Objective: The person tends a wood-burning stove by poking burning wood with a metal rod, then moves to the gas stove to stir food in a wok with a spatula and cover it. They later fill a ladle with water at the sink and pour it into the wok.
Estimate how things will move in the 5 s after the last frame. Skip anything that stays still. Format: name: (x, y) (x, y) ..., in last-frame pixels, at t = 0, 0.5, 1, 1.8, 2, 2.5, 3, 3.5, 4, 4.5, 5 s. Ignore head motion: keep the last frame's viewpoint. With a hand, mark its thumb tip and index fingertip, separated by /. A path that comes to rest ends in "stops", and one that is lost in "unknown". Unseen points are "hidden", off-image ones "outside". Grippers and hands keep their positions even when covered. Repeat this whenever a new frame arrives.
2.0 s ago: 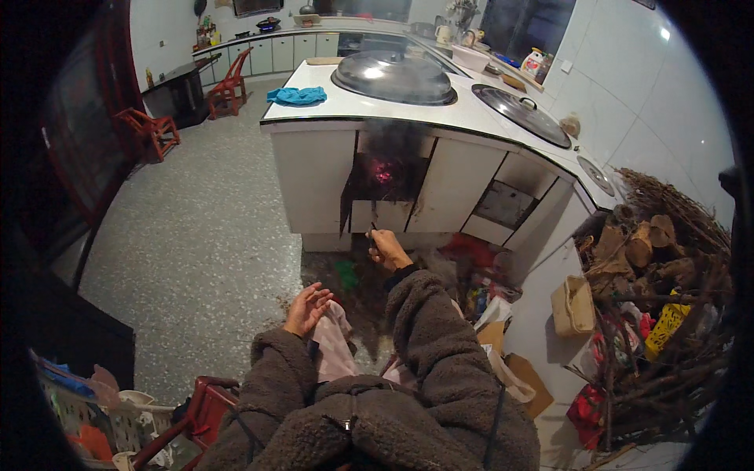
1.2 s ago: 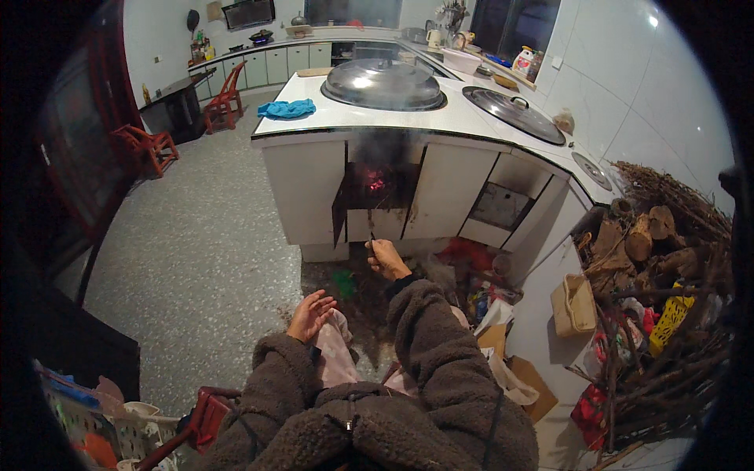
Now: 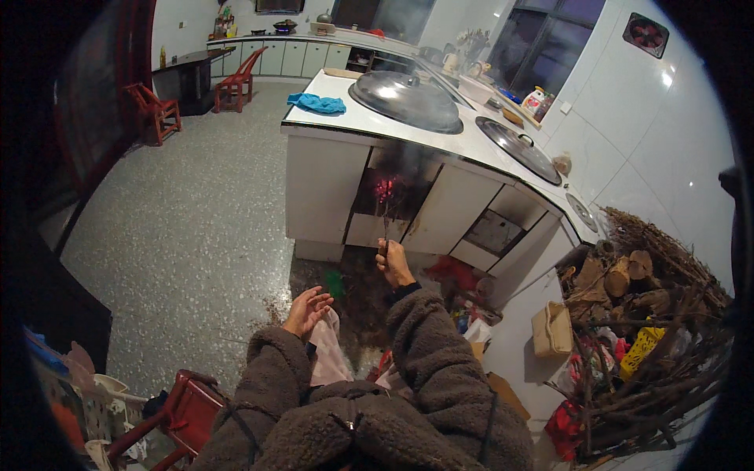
long metal fire tongs: (384, 224) (385, 219) (392, 238) (386, 242) (386, 245) (388, 248) (390, 245) (390, 235) (391, 221) (391, 240) (390, 243)
left hand: (311, 290)/(319, 288) (306, 288)/(314, 286) (316, 287)/(322, 283) (330, 321)/(336, 321) (330, 324)/(336, 325) (329, 327)/(335, 328) (330, 327)/(336, 328) (329, 327)/(335, 329) (329, 326)/(334, 327) stops
right hand: (383, 238)/(381, 242) (383, 231)/(381, 238) (392, 262)/(385, 263) (381, 269)/(379, 264) (382, 269)/(379, 265) (388, 273)/(383, 271) (387, 265)/(384, 264) (385, 263)/(385, 259) (385, 242)/(385, 243) (387, 268)/(385, 267) (385, 270)/(382, 268)

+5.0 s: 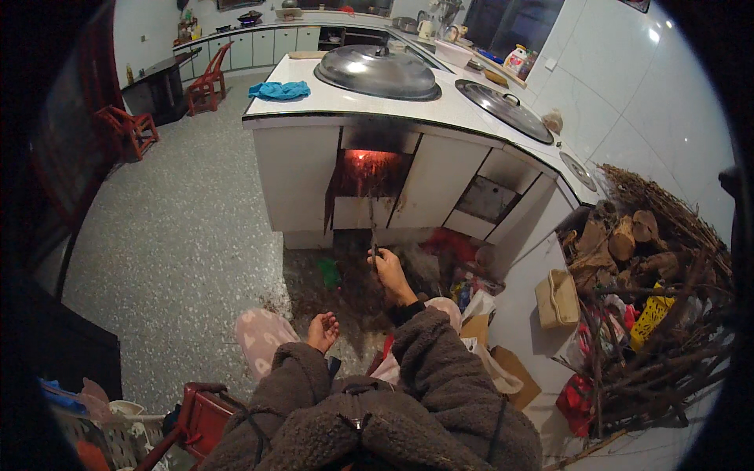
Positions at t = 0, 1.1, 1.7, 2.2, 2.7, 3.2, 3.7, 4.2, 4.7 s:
long metal fire tongs: (372, 226) (368, 244) (385, 244) (387, 230) (375, 230) (371, 208) (367, 209) (360, 201) (364, 209)
right hand: (370, 255)/(368, 253) (375, 276)/(374, 278) (399, 281)/(392, 282) (392, 266)/(388, 264) (374, 256)/(369, 255) (367, 226)/(368, 234) (359, 230)/(366, 228) (353, 217)/(358, 218) (356, 229)/(364, 227)

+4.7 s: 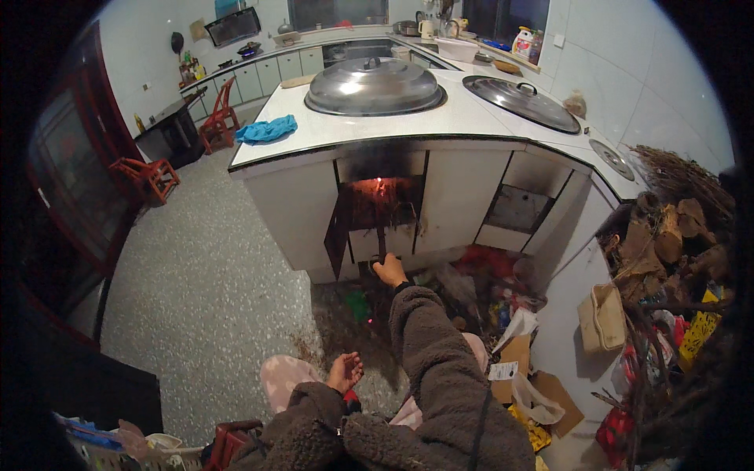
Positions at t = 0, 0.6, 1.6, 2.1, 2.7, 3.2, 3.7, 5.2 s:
long metal fire tongs: (382, 240) (383, 243) (379, 254) (379, 277) (390, 299) (507, 333) (510, 347) (422, 303)
left hand: (349, 354)/(355, 354) (348, 352)/(356, 352) (349, 351)/(355, 349) (350, 348)/(357, 347) (337, 335)/(344, 336) (315, 292)/(318, 296) (321, 259)/(314, 252) (338, 292)/(342, 287)
right hand: (375, 264)/(384, 259) (379, 272)/(392, 267) (379, 271)/(378, 282) (377, 294)/(379, 305) (399, 327)/(393, 333) (502, 334)/(496, 338) (514, 352)/(500, 359) (433, 354)/(428, 348)

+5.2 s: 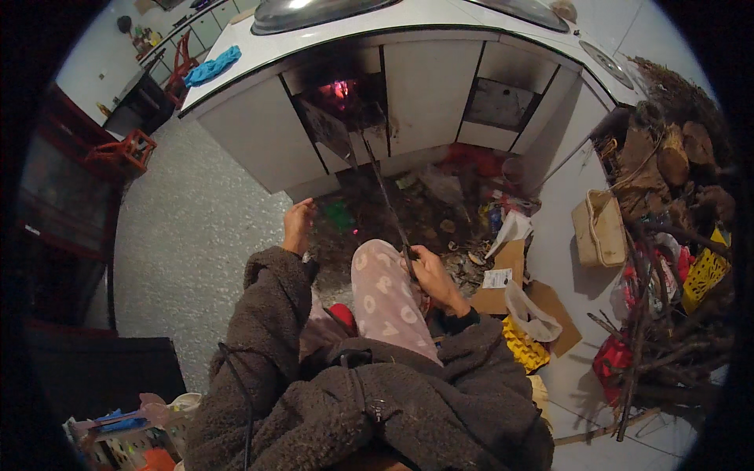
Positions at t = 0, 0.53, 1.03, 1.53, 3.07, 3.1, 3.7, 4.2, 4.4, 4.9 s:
long metal fire tongs: (390, 206) (387, 196) (389, 189) (400, 201) (391, 170) (390, 166) (406, 198) (412, 262) (398, 242) (381, 197)
sooty metal firebox door: (329, 133) (329, 133) (329, 133) (329, 133) (329, 133) (329, 133) (329, 133) (329, 133) (330, 132) (342, 111)
left hand: (307, 207)/(312, 201) (310, 211)/(315, 206) (308, 217)/(313, 210) (310, 220)/(314, 213) (305, 224)/(310, 218) (304, 225)/(309, 218) (307, 226)/(312, 219) (297, 231)/(303, 226) (289, 249)/(294, 242) (286, 261)/(291, 253)
right hand: (406, 261)/(402, 255) (407, 253)/(403, 245) (405, 245)/(401, 238) (420, 248)/(414, 244) (403, 197)/(398, 197) (404, 194)/(399, 193) (422, 238)/(419, 232) (467, 336)/(457, 324) (441, 309)/(432, 299) (410, 241)/(403, 239)

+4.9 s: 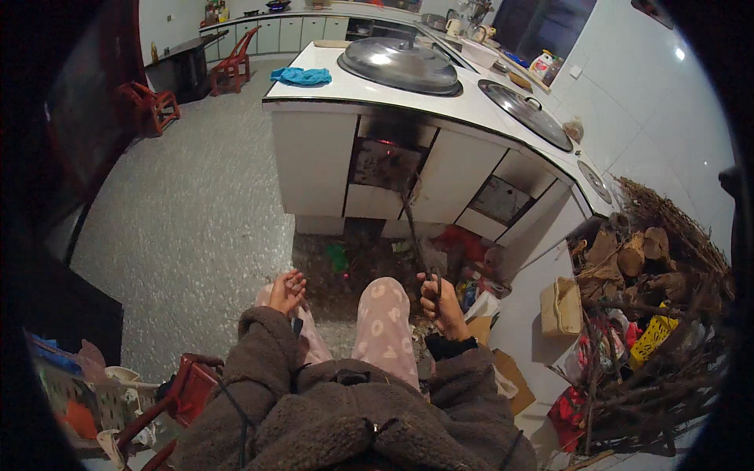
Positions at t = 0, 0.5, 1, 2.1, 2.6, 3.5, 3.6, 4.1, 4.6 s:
long metal fire tongs: (416, 240) (418, 235) (419, 244) (437, 306) (385, 279) (368, 272) (340, 265) (339, 285) (319, 265)
green plastic scrap: (337, 257) (337, 257) (337, 257) (337, 257) (337, 257) (393, 265) (396, 266) (407, 272) (407, 272)
left hand: (289, 275)/(295, 270) (290, 276)/(296, 271) (292, 275)/(297, 272) (280, 271)/(288, 268) (287, 271)/(296, 264) (273, 272)/(284, 263) (269, 272)/(280, 263) (264, 275)/(274, 266) (273, 272)/(284, 263)
right hand: (430, 278)/(422, 277) (423, 267)/(418, 264) (418, 262)/(412, 261) (442, 308)/(434, 312) (396, 269)/(383, 278) (397, 253)/(386, 267) (365, 244)/(355, 260) (377, 272)/(363, 282) (342, 257)/(328, 267)

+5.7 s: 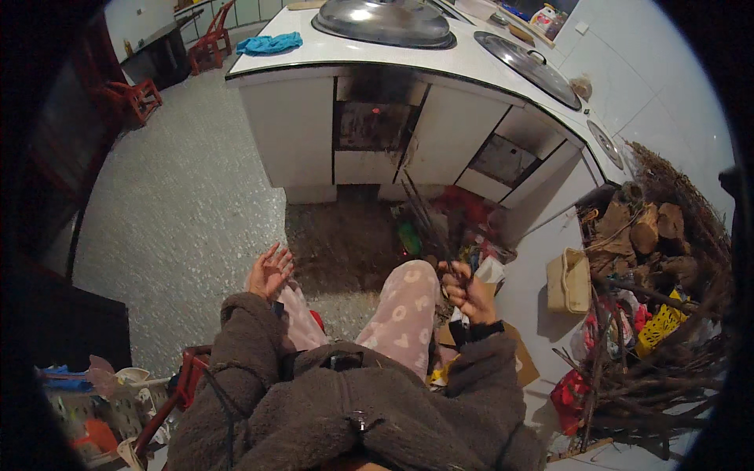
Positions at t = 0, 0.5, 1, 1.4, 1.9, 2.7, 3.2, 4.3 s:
long metal fire tongs: (430, 227) (430, 211) (436, 205) (435, 205) (443, 238) (414, 200) (404, 172) (382, 136)
sooty metal firebox door: (372, 127) (372, 127) (372, 127) (372, 127) (376, 140) (362, 146) stops
right hand: (457, 264)/(446, 268) (449, 250)/(436, 251) (462, 236)/(444, 237) (458, 236)/(440, 236) (483, 282)/(461, 281) (435, 239)/(427, 239) (407, 189)/(402, 191) (380, 140)/(377, 146)

